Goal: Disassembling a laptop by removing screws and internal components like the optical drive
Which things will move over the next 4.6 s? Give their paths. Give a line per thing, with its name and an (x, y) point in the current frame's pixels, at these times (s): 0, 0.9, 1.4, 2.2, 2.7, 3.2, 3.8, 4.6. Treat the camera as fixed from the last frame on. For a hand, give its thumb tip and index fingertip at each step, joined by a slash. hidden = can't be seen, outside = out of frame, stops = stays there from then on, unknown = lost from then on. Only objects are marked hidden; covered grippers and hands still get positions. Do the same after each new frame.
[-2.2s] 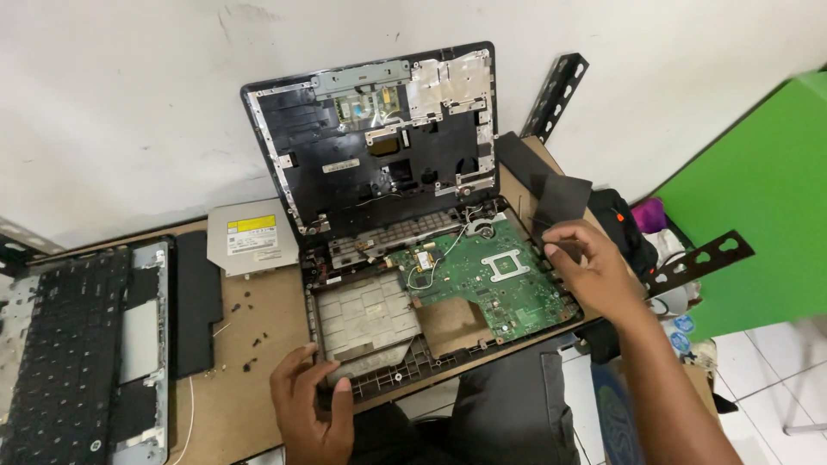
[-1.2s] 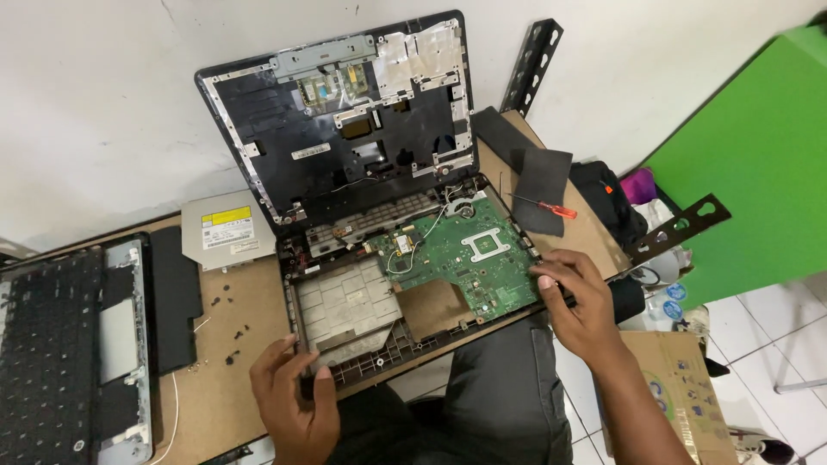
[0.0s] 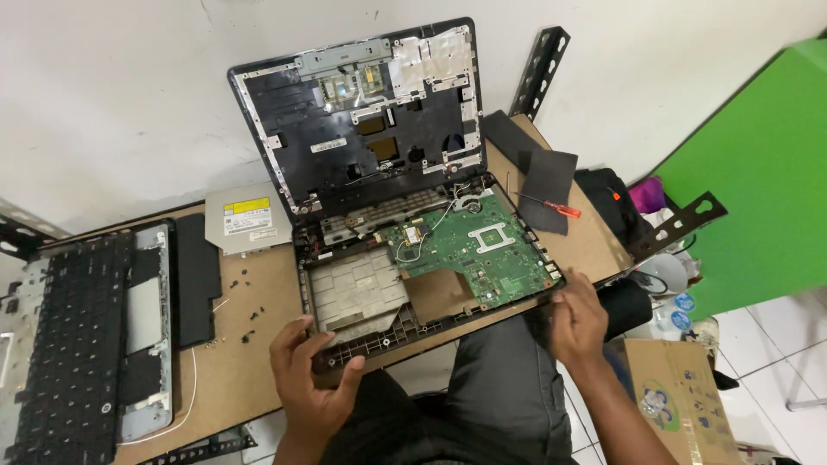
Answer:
left hand: (357, 357)/(331, 335) (374, 357)/(335, 336) stops
right hand: (565, 299)/(551, 300) (487, 310)/(493, 281) (492, 311)/(503, 292) (579, 272)/(573, 260) (521, 198)/(510, 192) (513, 196)/(505, 191) (513, 172)/(512, 179) (523, 210)/(519, 212)

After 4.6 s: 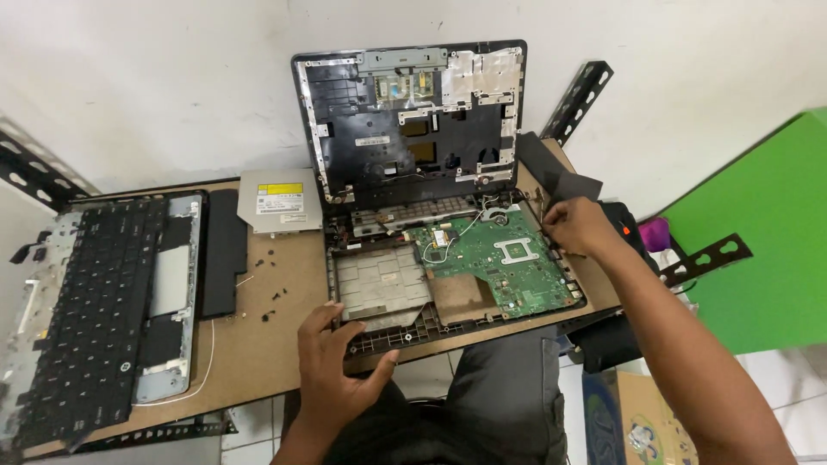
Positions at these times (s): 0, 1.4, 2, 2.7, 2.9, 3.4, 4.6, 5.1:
orange-handled screwdriver: (543, 220) (543, 219) (543, 218) (545, 224) (546, 224) (547, 226) (552, 250) (552, 250)
left hand: (393, 352)/(363, 327) (394, 352)/(364, 327) (392, 353)/(364, 328) (382, 347)/(369, 328) (382, 347)/(371, 328) (384, 350)/(380, 331) stops
right hand: (545, 228)/(541, 230) (540, 223)/(547, 232) (548, 227)/(545, 232) (542, 239)/(543, 242) (542, 240)/(545, 241) (541, 243)/(541, 246) (435, 260)/(428, 244) (429, 255)/(427, 256)

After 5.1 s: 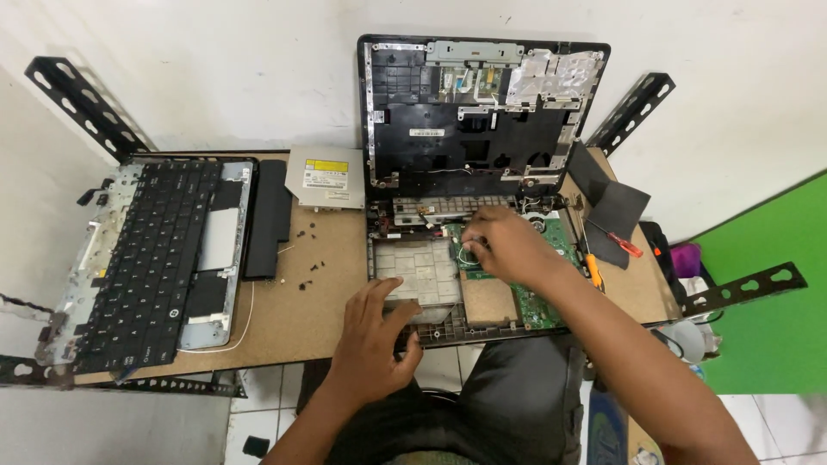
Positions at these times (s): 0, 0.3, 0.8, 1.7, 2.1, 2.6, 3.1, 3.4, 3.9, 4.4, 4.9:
left hand: (414, 335)/(418, 312) (413, 336)/(417, 311) (412, 336)/(418, 312) (413, 338)/(416, 315) (414, 337)/(418, 313) (429, 311)/(428, 294) (460, 249)/(467, 236) (464, 246)/(466, 242) (471, 245)/(468, 240) (469, 247)/(463, 237) (476, 245)/(472, 241)
right hand: (469, 248)/(467, 249) (485, 242)/(472, 249) (493, 250)/(478, 251) (493, 245)/(489, 243) (484, 257)/(481, 248) (486, 258)/(479, 249) (487, 259)/(480, 253) (485, 259)/(484, 246) stops

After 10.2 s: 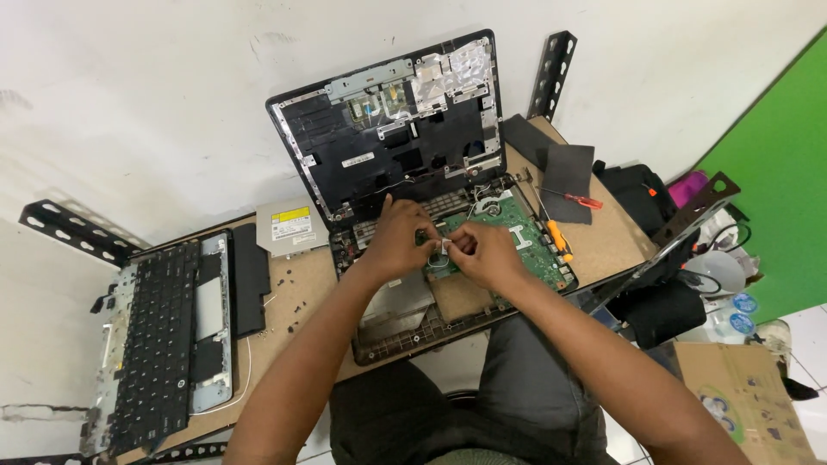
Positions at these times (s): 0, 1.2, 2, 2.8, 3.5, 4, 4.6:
small wireless card with white label: (446, 245) (448, 240) (450, 241) (476, 217) (466, 227) stops
thin white antenna wire: (438, 264) (440, 261) (443, 257) (441, 247) (422, 192) (420, 226) (436, 219)
left hand: (441, 241)/(437, 243) (438, 243)/(435, 244) (438, 246)/(435, 249) (433, 231)/(430, 235) (410, 183)/(413, 177) (398, 201)/(398, 186) (428, 226)/(432, 223)
right hand: (449, 247)/(451, 241) (451, 241)/(448, 232) (450, 242)/(450, 235) (479, 214)/(480, 212) (466, 225)/(466, 222) stops

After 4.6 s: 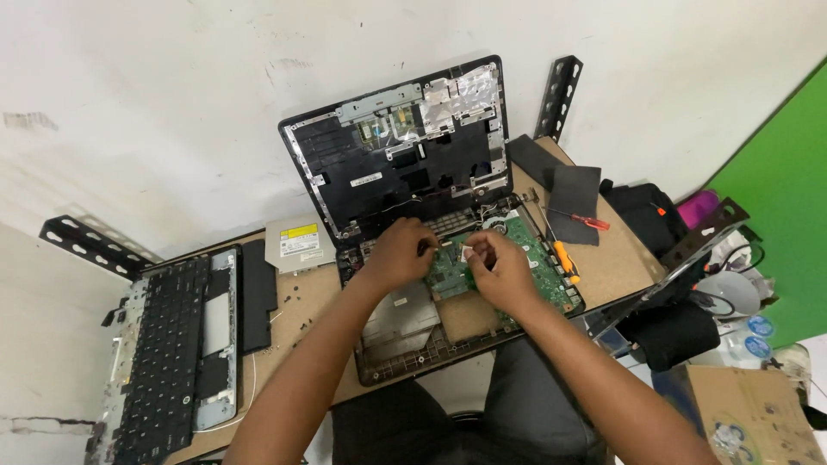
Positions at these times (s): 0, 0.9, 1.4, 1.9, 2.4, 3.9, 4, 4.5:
small wireless card with white label: (468, 252) (468, 253) (466, 256) (452, 269) (365, 287) (290, 328) (340, 310) (464, 231)
thin white antenna wire: (442, 242) (425, 241) (406, 252) stops
left hand: (433, 248)/(437, 246) (412, 238)/(417, 230) (383, 263)/(390, 256) (452, 282)/(453, 254) (367, 305)/(364, 279) (296, 345)/(289, 318) (350, 325)/(341, 295) (472, 244)/(455, 224)
right hand: (469, 252)/(468, 245) (469, 254)/(467, 246) (467, 259)/(466, 250) (458, 260)/(461, 256) (461, 263)/(457, 257) (468, 262)/(454, 250) (465, 262)/(454, 250) (498, 240)/(499, 222)

